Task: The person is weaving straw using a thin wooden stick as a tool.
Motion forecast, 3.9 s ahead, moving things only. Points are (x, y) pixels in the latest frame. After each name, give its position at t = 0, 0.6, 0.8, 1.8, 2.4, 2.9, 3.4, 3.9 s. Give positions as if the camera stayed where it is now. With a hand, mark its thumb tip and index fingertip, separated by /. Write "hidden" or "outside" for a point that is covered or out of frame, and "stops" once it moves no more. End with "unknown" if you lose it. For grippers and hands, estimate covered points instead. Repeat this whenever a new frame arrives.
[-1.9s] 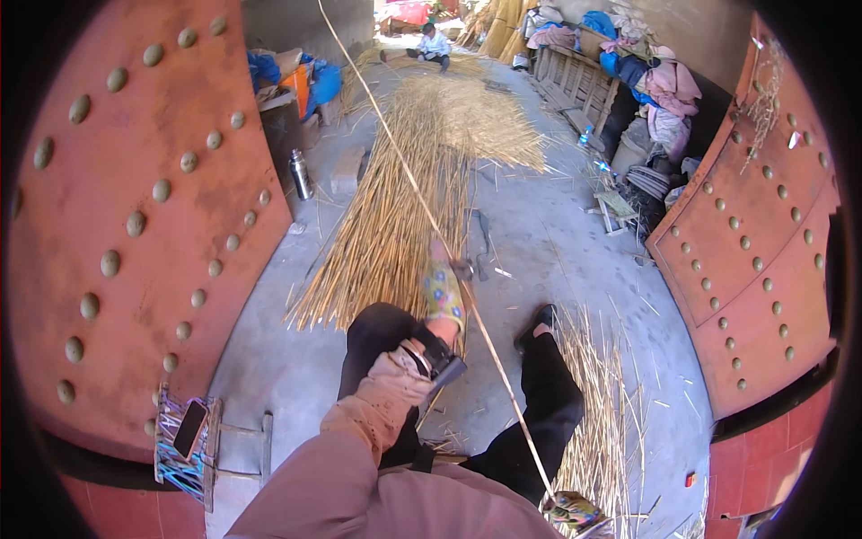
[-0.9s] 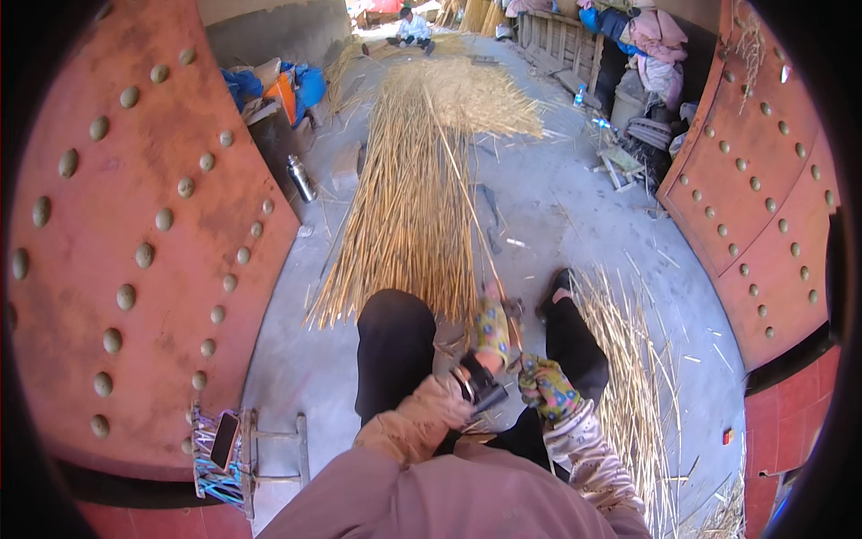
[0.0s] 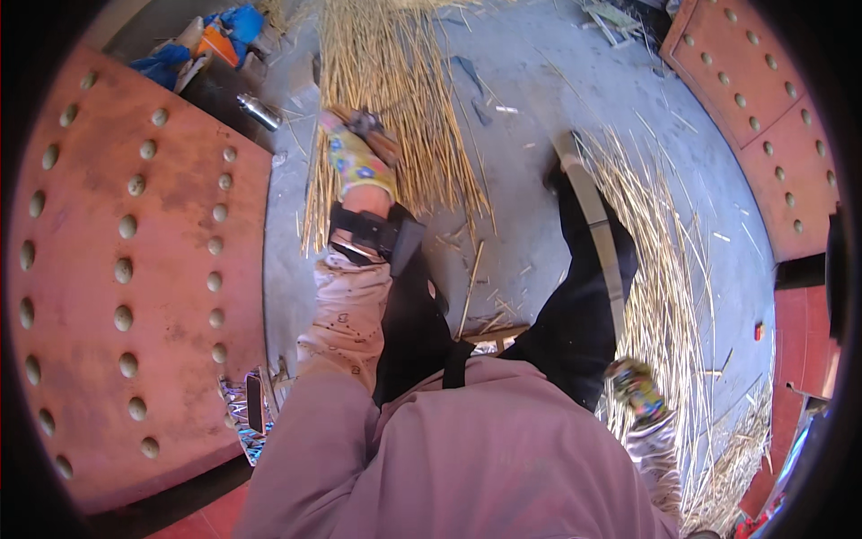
wooden reed splitting tool with metal clamp: (366, 129) (394, 164) (399, 172) (486, 288) (472, 318) (492, 259) (487, 146) (460, 161)
long thin reed stalk: hidden hidden (485, 159) (521, 128) (577, 153) (519, 139) (427, 61) (390, 101)
left hand: (325, 113)/(359, 114) (370, 143)/(407, 156) (370, 150)/(409, 165) (472, 253)/(503, 265) (480, 269)/(498, 308) (487, 214)/(509, 252) (446, 115)/(481, 136) (413, 140)/(452, 146)
right hand: (625, 372)/(621, 371) (511, 218)/(510, 212) (504, 233)/(506, 228) (557, 259)/(509, 251) (611, 63)/(597, 51) (534, 108)/(522, 111) (529, 219)/(510, 227) (566, 292)/(546, 291)

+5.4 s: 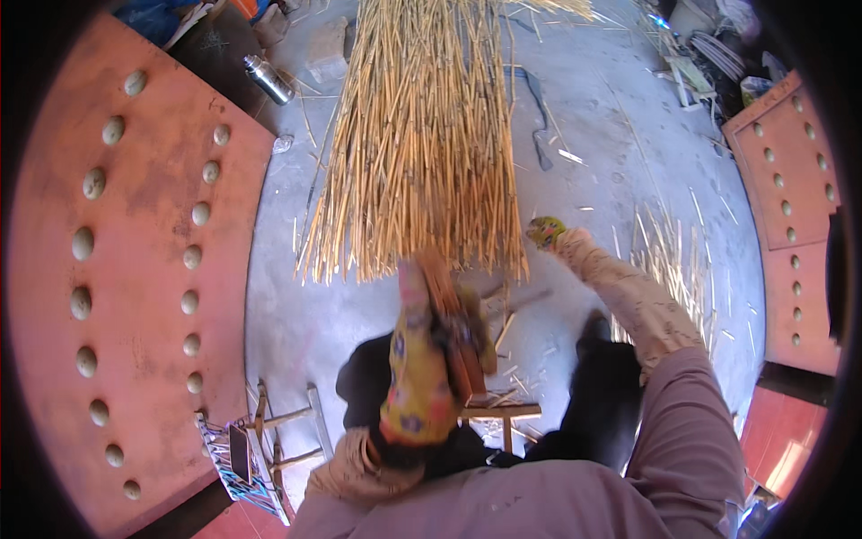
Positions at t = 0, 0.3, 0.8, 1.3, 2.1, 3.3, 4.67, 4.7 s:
wooden reed splitting tool with metal clamp: (455, 327) (446, 329) (506, 352) (532, 414) (556, 497) (530, 482) (648, 336) (642, 319)
long thin reed stalk: (513, 135) (495, 124) (542, 147) outside outside (657, 510) hidden hidden
left hand: (405, 284)/(466, 309) (391, 281)/(458, 308) (469, 297)/(520, 323) (519, 381)/(536, 394) (564, 476)/(584, 471) (533, 465)/(539, 459) (630, 303)/(640, 309) (609, 291)/(621, 299)
right hand: (535, 240)/(529, 235) (509, 244)/(509, 237) (540, 204)/(537, 212) (544, 299)/(537, 287) (625, 322)/(617, 334) (678, 260)/(646, 290) (620, 417)/(611, 412) (615, 417)/(605, 414)

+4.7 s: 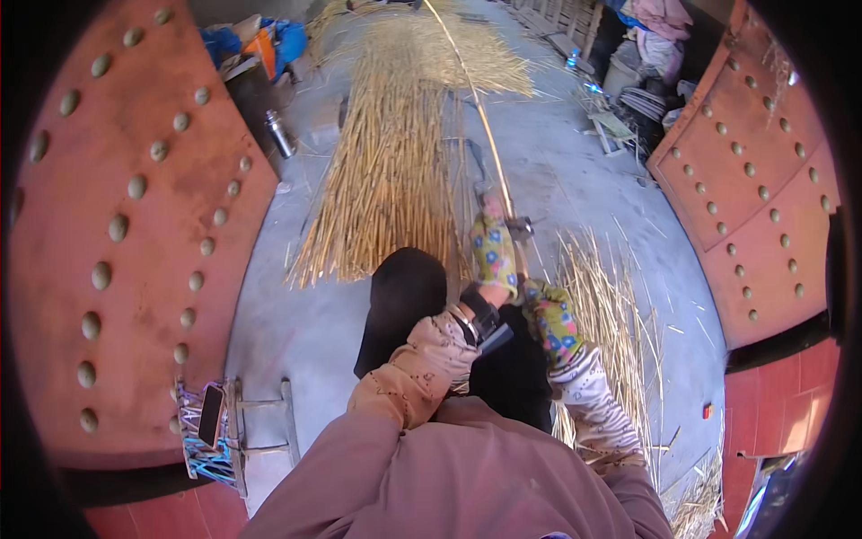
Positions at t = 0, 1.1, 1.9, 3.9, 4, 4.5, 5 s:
wooden reed splitting tool with metal clamp: (517, 230) (499, 259) (440, 206) (481, 331) (476, 337) (471, 307) (491, 253)
long thin reed stalk: (490, 141) (456, 194) (474, 277) hidden hidden hidden hidden
long thin reed stalk: hidden (497, 174) (497, 174) (512, 194) (509, 191) (475, 179) (484, 153)
left hand: (486, 210)/(501, 223) (478, 239)/(495, 255) (428, 183)/(442, 198) (481, 289)/(495, 320) (468, 292)/(489, 320) (470, 261)/(487, 305) (472, 208)/(489, 241)
right hand: (526, 313)/(520, 317) (544, 351)/(527, 357) (541, 398)/(533, 395) (518, 152)/(503, 154) (518, 148)/(503, 150) (496, 165)/(479, 175) (511, 153)/(496, 158)

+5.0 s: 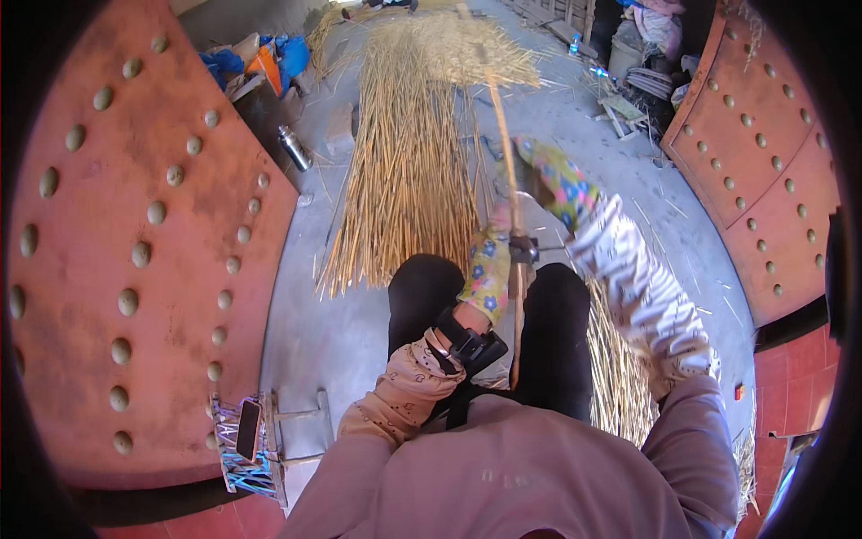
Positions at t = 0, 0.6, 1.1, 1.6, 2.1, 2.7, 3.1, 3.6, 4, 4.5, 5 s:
wooden reed splitting tool with metal clamp: (521, 251) (504, 192) (545, 233) (511, 225) (484, 214) (484, 221) (510, 218) (550, 231) (487, 182) (415, 188) (418, 207)
long thin reed stalk: (508, 155) (478, 154) (496, 146) (477, 181) (463, 200) (480, 225) (494, 190) (548, 214) (530, 251) hidden hidden
left hand: (499, 207)/(518, 239) (495, 187)/(513, 203) (524, 229)/(539, 242) (497, 229)/(512, 237) (476, 225)/(489, 231) (476, 229)/(486, 232) (478, 210)/(497, 222) (525, 202)/(546, 223) (452, 160)/(470, 173) (384, 164)/(406, 175) (394, 181)/(420, 196)
right hand: (532, 150)/(517, 156) (573, 355)/(570, 360) (569, 292)/(559, 301) (590, 390)/(582, 396) (603, 421)/(589, 425) (596, 412)/(582, 418) (570, 372)/(560, 375) (582, 360)/(574, 362) (591, 405)/(583, 406) (666, 281)/(659, 275) (514, 278)/(521, 273)

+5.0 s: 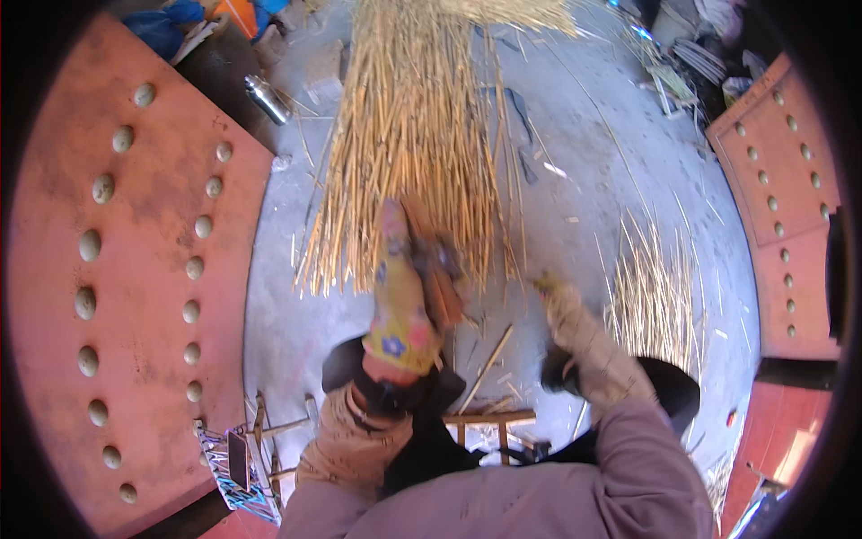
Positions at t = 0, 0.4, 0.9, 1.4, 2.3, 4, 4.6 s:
wooden reed splitting tool with metal clamp: (434, 261) (475, 261) (529, 355) (548, 461) (565, 364) (367, 224) (272, 257)
long thin reed stalk: (520, 189) (515, 154) hidden (729, 314) hidden hidden hidden
left hand: (391, 213)/(437, 236) (437, 215)/(475, 245) (551, 314)/(538, 297) (570, 439)/(577, 435) (543, 318)/(562, 343) (334, 236)/(359, 229) (221, 242)/(255, 251)
right hand: (539, 281)/(547, 273) (525, 246)/(518, 247) (551, 367)/(526, 342) (762, 187)/(746, 192) (657, 287)/(624, 275) (624, 456)/(617, 449) (687, 449)/(684, 447)

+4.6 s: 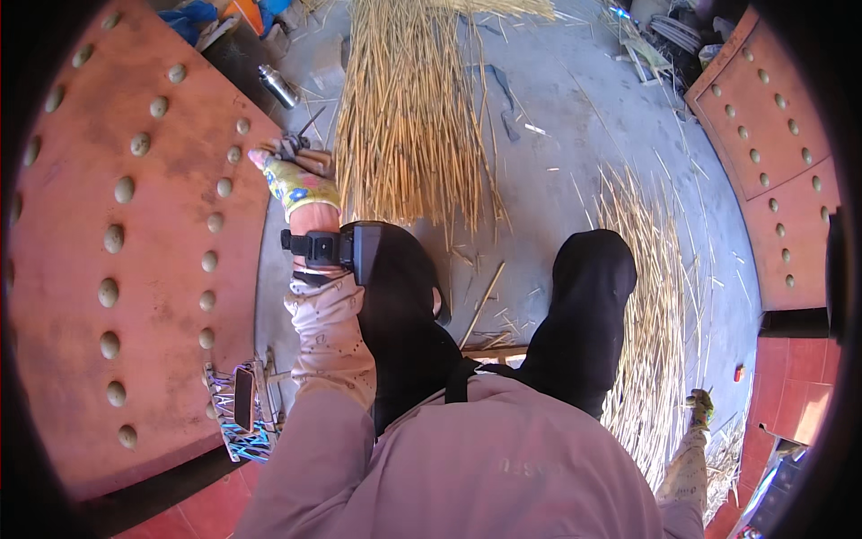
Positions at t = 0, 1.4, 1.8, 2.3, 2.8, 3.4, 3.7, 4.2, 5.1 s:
wooden reed splitting tool with metal clamp: (298, 152) (486, 200) (525, 278) (536, 282) (530, 180) (477, 148) (472, 155) (503, 179) (419, 151)
long thin reed stalk: hidden (490, 59) (603, 102) (603, 121) (489, 43) (435, 113) (391, 89) (456, 134) hidden
left hand: (259, 142)/(286, 146) (472, 157)/(489, 188) (539, 227)/(551, 267) (544, 220)/(550, 260) (501, 130)/(533, 167) (421, 130)/(454, 136) (422, 133)/(459, 142) (450, 149)/(487, 163) (384, 142)/(418, 160)
right hand: (688, 394)/(686, 393) (492, 159)/(477, 158) (620, 58)/(607, 53) (599, 87)/(592, 85) (574, 201)/(558, 208) (626, 351)/(613, 350) (580, 293)/(569, 287) (582, 294)/(565, 294) (571, 158)/(563, 159)

